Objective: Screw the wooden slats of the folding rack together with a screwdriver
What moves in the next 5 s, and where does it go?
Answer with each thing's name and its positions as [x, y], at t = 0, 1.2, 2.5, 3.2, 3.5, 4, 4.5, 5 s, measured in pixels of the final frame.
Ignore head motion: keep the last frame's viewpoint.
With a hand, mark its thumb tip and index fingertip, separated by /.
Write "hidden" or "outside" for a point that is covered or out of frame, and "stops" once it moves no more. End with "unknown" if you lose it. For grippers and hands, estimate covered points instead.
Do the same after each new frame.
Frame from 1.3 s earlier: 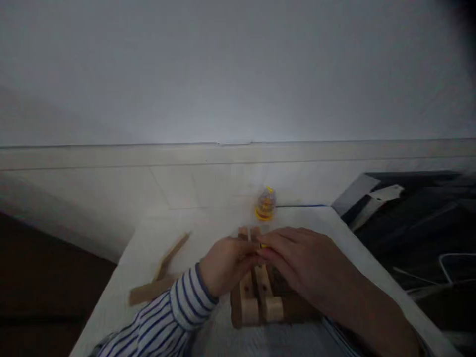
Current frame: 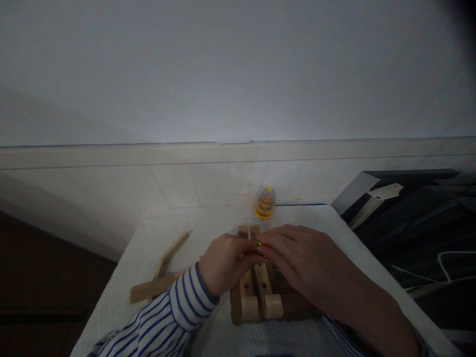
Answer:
right hand: [267, 247]/[260, 250] [266, 251]/[256, 249] [264, 250]/[262, 247] [265, 252]/[255, 239] [267, 250]/[258, 244] [267, 250]/[263, 249] [264, 251]/[260, 245] [264, 258]/[256, 243]

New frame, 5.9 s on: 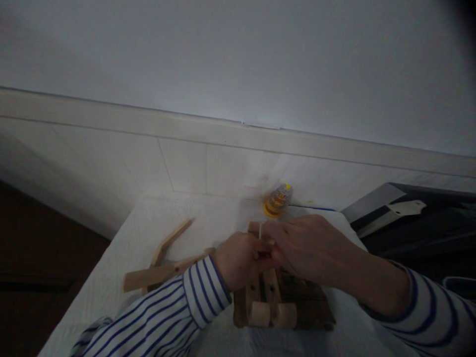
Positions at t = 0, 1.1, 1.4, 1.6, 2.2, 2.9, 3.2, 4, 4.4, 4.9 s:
right hand: [272, 243]/[271, 240] [283, 260]/[280, 254] [280, 257]/[277, 246] [278, 252]/[274, 243] [280, 247]/[278, 240] [279, 256]/[277, 248] [283, 258]/[277, 248] [274, 253]/[276, 245] stops

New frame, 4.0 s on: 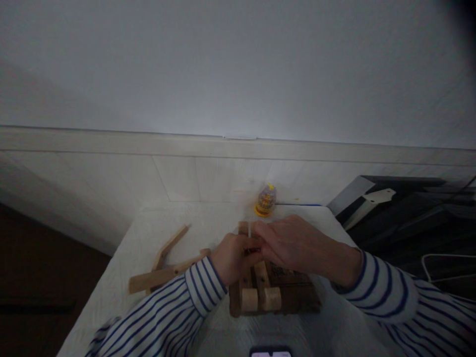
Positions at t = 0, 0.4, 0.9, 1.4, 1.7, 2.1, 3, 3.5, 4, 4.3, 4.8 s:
yellow and black screwdriver: hidden hidden hidden [289, 235] [342, 275] [345, 309] [340, 309] stops
taped brown cardboard pad: [280, 281] [280, 281] [280, 281] [280, 281] [280, 281] [280, 281] [281, 284] [279, 290] [276, 289] [277, 289] [271, 295]
curved wooden hook slat: [262, 276] [262, 276] [262, 276] [262, 276] [262, 276] [262, 276] [266, 272] [272, 259] [284, 259] [284, 262] [280, 263]
curved wooden hook slat: [246, 278] [246, 278] [246, 278] [246, 278] [246, 278] [246, 278] [247, 268] [259, 241] [272, 239] stops
left hand: [265, 255]/[265, 258] [264, 255]/[265, 260] [264, 255]/[264, 257] [263, 242]/[263, 234] [248, 283]/[250, 275] [189, 354]/[197, 341] [246, 325]/[233, 296] [233, 267]/[234, 250] [251, 266]/[257, 250] [249, 270]/[260, 257] [178, 318]/[186, 311]
right hand: [257, 244]/[260, 238] [258, 245]/[262, 239] [259, 244]/[262, 238] [304, 234]/[294, 234] [359, 289]/[339, 265] [360, 330]/[346, 304] unknown

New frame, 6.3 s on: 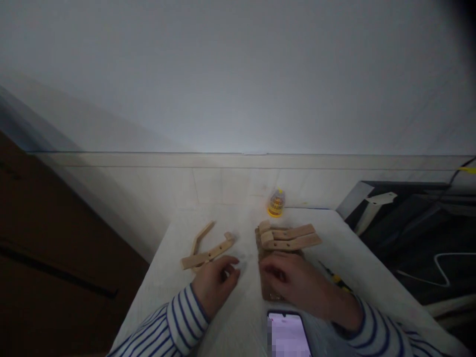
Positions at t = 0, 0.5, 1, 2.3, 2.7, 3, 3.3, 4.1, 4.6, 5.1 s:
yellow and black screwdriver: [338, 282] [338, 282] [338, 282] [338, 282] [338, 282] [338, 282] [338, 282] [338, 282] [338, 282] [354, 288]
curved wooden hook slat: [289, 244] [285, 243] [280, 242] [275, 245] [275, 246] [275, 246] [275, 246] [275, 246] [289, 239] [292, 241]
small dark screw: [269, 254] [291, 243] [277, 241] hidden hidden hidden hidden hidden [276, 241] [276, 241]
left hand: [238, 271]/[239, 264] [273, 256]/[262, 245] [271, 256]/[262, 246] [273, 256]/[263, 246] [272, 256]/[263, 246] [273, 256]/[263, 246] [273, 256]/[263, 246] [273, 256]/[263, 246] [274, 253]/[262, 245] [270, 246]/[264, 229]
right hand: [268, 273]/[260, 274] [294, 240]/[286, 240] [282, 236]/[274, 235] [280, 241]/[274, 244] [280, 242]/[274, 245] [280, 242]/[275, 245] [279, 243]/[272, 242] [279, 241]/[270, 237] [362, 275]/[358, 273] [370, 304]/[357, 291]

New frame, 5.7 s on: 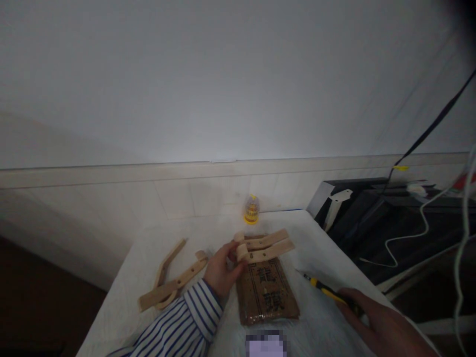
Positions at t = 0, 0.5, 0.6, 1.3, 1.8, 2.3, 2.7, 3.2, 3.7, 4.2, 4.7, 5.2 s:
yellow and black screwdriver: [331, 293] [306, 256] [294, 248] [257, 237] [256, 237] [254, 237] [256, 236] stops
right hand: [341, 304]/[336, 297] [313, 261]/[312, 248] [298, 251]/[296, 239] [257, 238]/[252, 225] [256, 239]/[250, 227] [254, 239]/[247, 228] [255, 239]/[249, 227] [255, 239]/[250, 227] [254, 240]/[250, 225] [254, 241]/[252, 230] [253, 241]/[255, 233] [250, 242]/[254, 234]

